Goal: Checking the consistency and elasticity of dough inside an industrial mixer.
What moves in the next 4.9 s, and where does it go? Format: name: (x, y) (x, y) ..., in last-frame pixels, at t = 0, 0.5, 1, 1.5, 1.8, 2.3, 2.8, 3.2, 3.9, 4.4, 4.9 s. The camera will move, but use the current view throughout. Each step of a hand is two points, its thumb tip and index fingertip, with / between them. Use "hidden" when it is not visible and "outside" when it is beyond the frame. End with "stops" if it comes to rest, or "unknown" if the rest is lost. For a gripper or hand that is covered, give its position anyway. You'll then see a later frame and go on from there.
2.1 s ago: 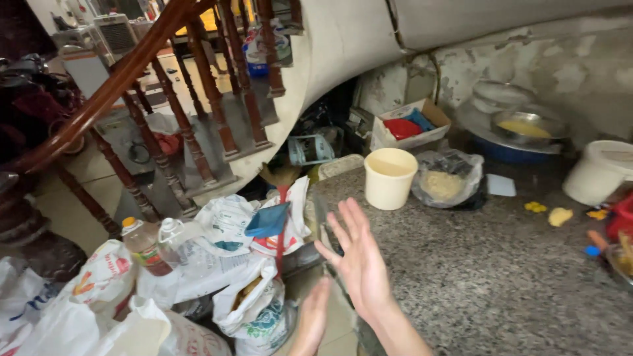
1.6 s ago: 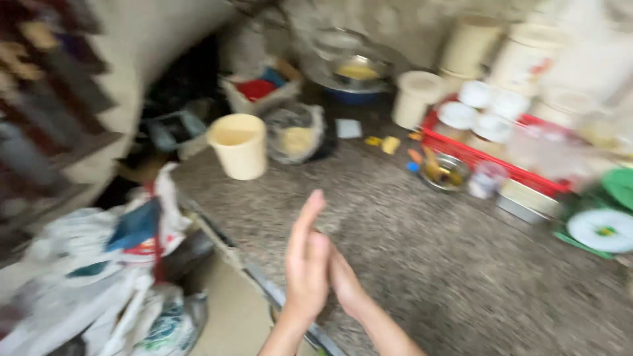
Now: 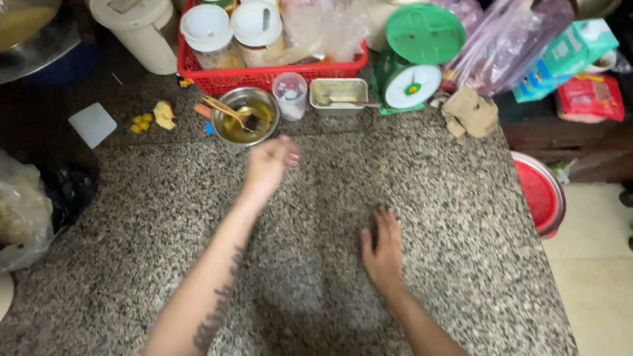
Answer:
left hand: (286, 144)/(296, 149) (311, 248)/(300, 217) (318, 279)/(309, 250) (285, 220)/(262, 205) (349, 262)/(336, 229) (360, 210)/(338, 187) (337, 246)/(317, 214) (298, 214)/(275, 195) (383, 203)/(362, 171) (299, 260)/(291, 241) (259, 176)/(230, 163)
right hand: (364, 232)/(376, 211) (352, 247)/(362, 219) (323, 267)/(310, 241) (314, 264)/(306, 231) (370, 227)/(365, 197) (363, 213)/(360, 191) (354, 223)/(345, 188) (343, 272)/(329, 243) (388, 207)/(388, 184) (364, 280)/(365, 237) (360, 300)/(351, 259)

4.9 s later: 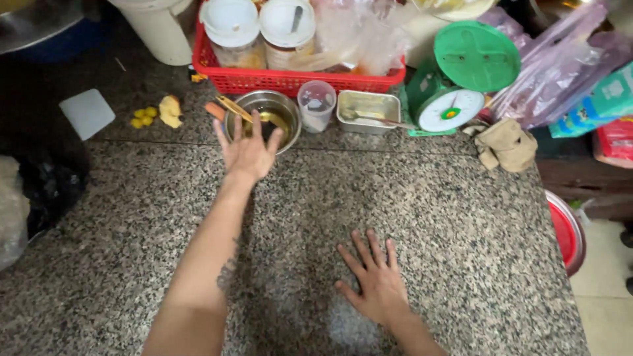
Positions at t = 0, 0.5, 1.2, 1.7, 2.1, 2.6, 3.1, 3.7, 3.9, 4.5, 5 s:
clear and black plastic bag of shredded food: (32, 206) (32, 206) (32, 206) (32, 206) (32, 206) (32, 206) (32, 206) (32, 206) (32, 206) (21, 209) (41, 189)
left hand: (281, 136)/(257, 112) (270, 261)/(270, 245) outside/(382, 332) (280, 314)/(262, 284) (299, 264)/(287, 228) outside/(306, 312) (268, 342)/(259, 300) outside outside outside outside
right hand: (337, 285)/(342, 245) (338, 335)/(337, 299) (367, 293)/(373, 269) (292, 348)/(288, 301) (348, 310)/(353, 271) (340, 320)/(350, 274) (257, 284)/(260, 264) (100, 342)/(126, 341) outside (143, 205)/(136, 208) (111, 206)/(118, 207)

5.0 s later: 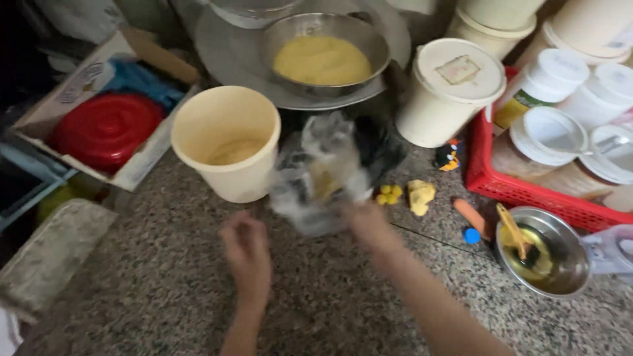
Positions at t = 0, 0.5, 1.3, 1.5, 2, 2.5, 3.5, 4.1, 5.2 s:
clear and black plastic bag of shredded food: (328, 172) (362, 154) (335, 119) (322, 131) (221, 129) (221, 129) (221, 129) (221, 129) hidden
white plastic dough scraper: (406, 85) (406, 85) (341, 165) (333, 198) (370, 282) outside outside outside hidden
left hand: (252, 224)/(249, 219) (359, 210)/(341, 168) (312, 139)/(315, 125) (307, 162)/(309, 146) (313, 257)/(304, 246) (257, 295)/(254, 288) (488, 267)/(472, 216) (435, 279)/(426, 263) outside
right hand: (347, 205)/(343, 209) (378, 237)/(385, 242) (323, 208)/(362, 171) (334, 228)/(357, 214) (378, 286)/(378, 290) (436, 289)/(433, 306) outside (490, 335)/(465, 329) outside

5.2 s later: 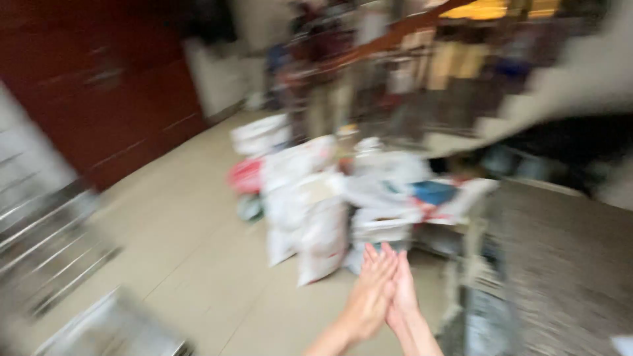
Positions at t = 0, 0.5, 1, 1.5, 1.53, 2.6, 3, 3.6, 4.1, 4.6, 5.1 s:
left hand: (389, 290)/(390, 261) (212, 297)/(206, 287) outside unknown
right hand: (401, 257)/(385, 246) (178, 257)/(173, 274) outside unknown

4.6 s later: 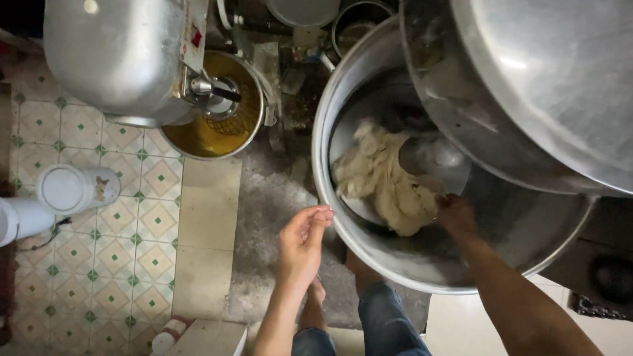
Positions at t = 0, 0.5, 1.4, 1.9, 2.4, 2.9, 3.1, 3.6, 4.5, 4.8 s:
small piece of dough: hidden (440, 247) outside outside outside (592, 337) (604, 355) outside outside outside
left hand: (322, 218)/(328, 211) (391, 248)/(397, 240) outside/(523, 342) outside outside outside/(602, 351) outside/(595, 344) (484, 271)/(469, 257) outside outside
right hand: (437, 199)/(444, 207) (455, 247)/(446, 256) outside/(582, 332) outside/(614, 291) outside (607, 329)/(581, 316) outside/(593, 345) outside outside outside

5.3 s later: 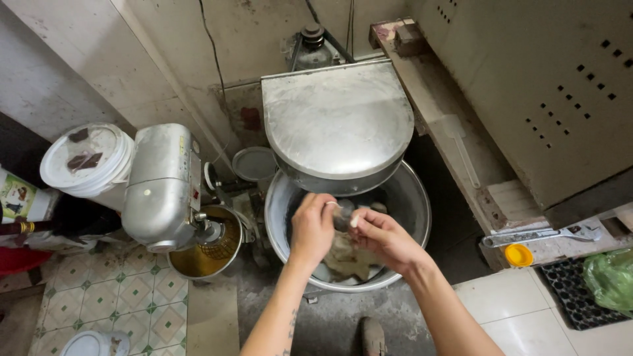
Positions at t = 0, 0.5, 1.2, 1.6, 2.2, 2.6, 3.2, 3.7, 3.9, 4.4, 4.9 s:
small piece of dough: (354, 222) (360, 207) (346, 203) (347, 200) (349, 198) (349, 200) stops
left hand: (332, 204)/(332, 202) (327, 218)/(330, 212) (344, 202)/(344, 197) (348, 205)/(349, 191) (348, 202)/(349, 192) (346, 201)/(344, 190) (349, 204)/(348, 200) (348, 204)/(347, 200) (348, 203)/(346, 200) (349, 204)/(347, 201) (351, 208)/(348, 202)
right hand: (357, 219)/(354, 226) (365, 207)/(357, 206) (351, 203)/(348, 201) (352, 197)/(348, 198) (357, 197)/(352, 196) stops

